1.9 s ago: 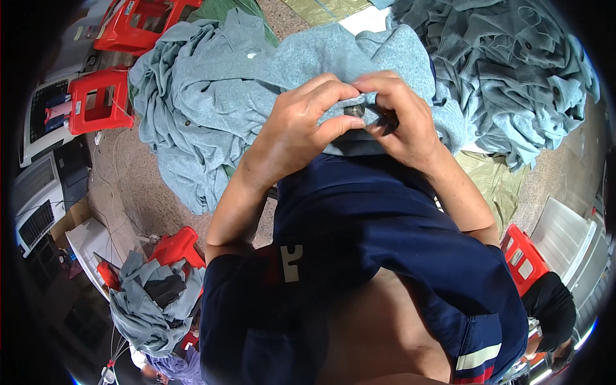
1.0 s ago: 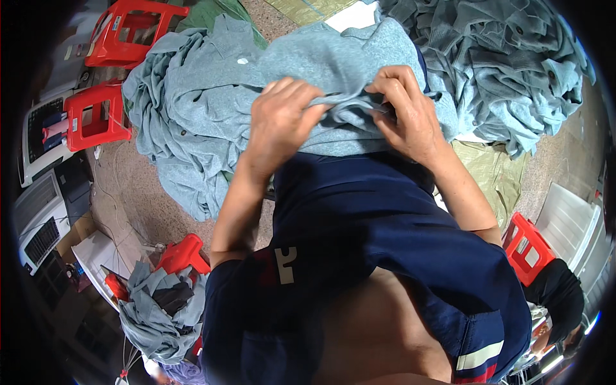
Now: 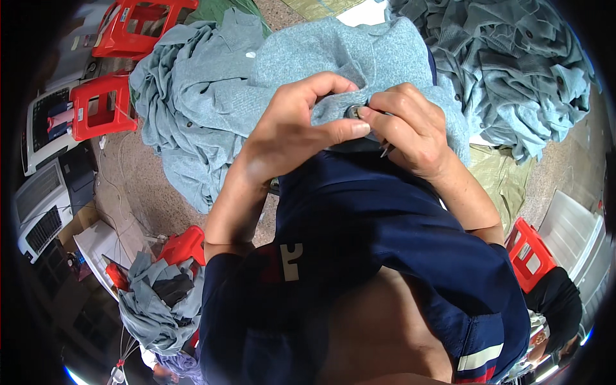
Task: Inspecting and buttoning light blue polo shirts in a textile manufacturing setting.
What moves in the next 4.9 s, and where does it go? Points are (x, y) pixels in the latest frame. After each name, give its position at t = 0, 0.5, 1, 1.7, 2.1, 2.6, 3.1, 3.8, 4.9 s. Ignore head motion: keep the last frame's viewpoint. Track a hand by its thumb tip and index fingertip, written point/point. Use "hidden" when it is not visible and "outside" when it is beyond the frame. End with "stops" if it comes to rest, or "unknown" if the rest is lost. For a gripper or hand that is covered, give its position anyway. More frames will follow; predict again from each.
light blue buttoned knit cardigan: (345, 60) (344, 60) (349, 62) (347, 84) (353, 86) (357, 62) (344, 61) (342, 63) (351, 83)
small dark thread snips: (386, 148) (389, 115) (392, 117) (435, 155) (448, 138) (408, 158) (394, 110) (409, 112) hidden
left hand: (362, 122)/(357, 104) (353, 121)/(341, 102) (347, 108)/(336, 112) (286, 132)/(291, 122) (270, 131)/(261, 126) (379, 122)/(371, 102) (360, 125)/(347, 100) (364, 116)/(344, 120) (265, 99)/(261, 96)
right hand: (367, 117)/(374, 115) (368, 113)/(369, 102) (373, 107)/(377, 100) (432, 136)/(425, 118) (433, 132)/(439, 121) (384, 124)/(390, 120) (373, 115)/(370, 103) (384, 105)/(392, 103) (429, 119)/(431, 104)

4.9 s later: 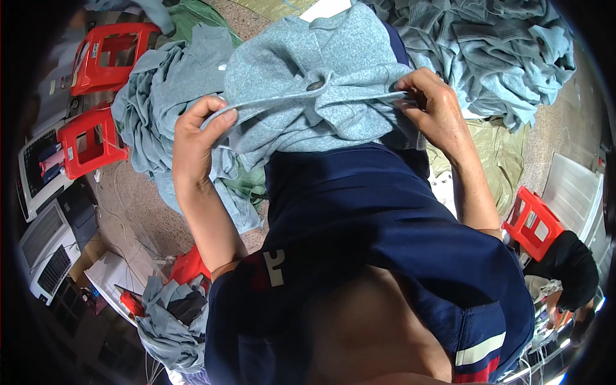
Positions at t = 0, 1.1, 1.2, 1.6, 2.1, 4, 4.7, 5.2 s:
light blue buttoned knit cardigan: (316, 82) (308, 60) (307, 60) (307, 61) (307, 62) (323, 95) (295, 100) (392, 17)
small dark thread snips: hidden (365, 150) (367, 147) (359, 149) (356, 120) hidden hidden hidden
left hand: (233, 115)/(229, 113) (311, 96)/(319, 96) (310, 97)/(321, 97) (304, 91)/(315, 90) (326, 121)/(318, 98) (327, 185)/(321, 167) (237, 155)/(233, 150) (157, 130)/(150, 122)
right hand: (406, 103)/(405, 88) (340, 122)/(338, 117) (343, 123)/(338, 116) (339, 129)/(332, 121) (332, 115)/(332, 89) (312, 15)/(314, 10) (272, 18)/(270, 15) unknown

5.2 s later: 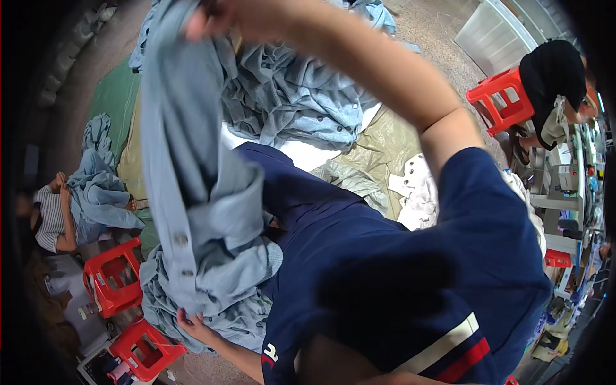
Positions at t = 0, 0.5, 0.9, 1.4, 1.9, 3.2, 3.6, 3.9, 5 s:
light blue buttoned knit cardigan: (202, 173) outside (386, 78) (454, 67) outside hidden hidden hidden hidden
light blue buttoned knit cardigan: (217, 336) (217, 336) (217, 336) (217, 336) (217, 336) (266, 325) (244, 355) (218, 380) (210, 380)
left hand: (187, 313)/(179, 310) (208, 265)/(208, 265) (221, 247)/(222, 248) (225, 256)/(226, 257) (261, 275)/(262, 274) (310, 295)/(306, 296) (280, 281)/(288, 283) (258, 283)/(270, 296) (219, 362)/(221, 358)

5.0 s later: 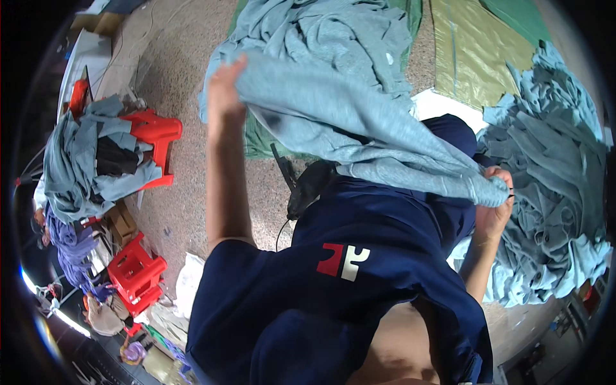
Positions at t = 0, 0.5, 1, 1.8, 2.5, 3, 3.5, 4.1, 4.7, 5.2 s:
light blue buttoned knit cardigan: (351, 125) (412, 108) (504, 91) (439, 156) (442, 148) (453, 148) (525, 305) (472, 227) (454, 185) (471, 175)
small dark thread snips: hidden hidden hidden (439, 257) hidden hidden hidden hidden hidden (452, 235)

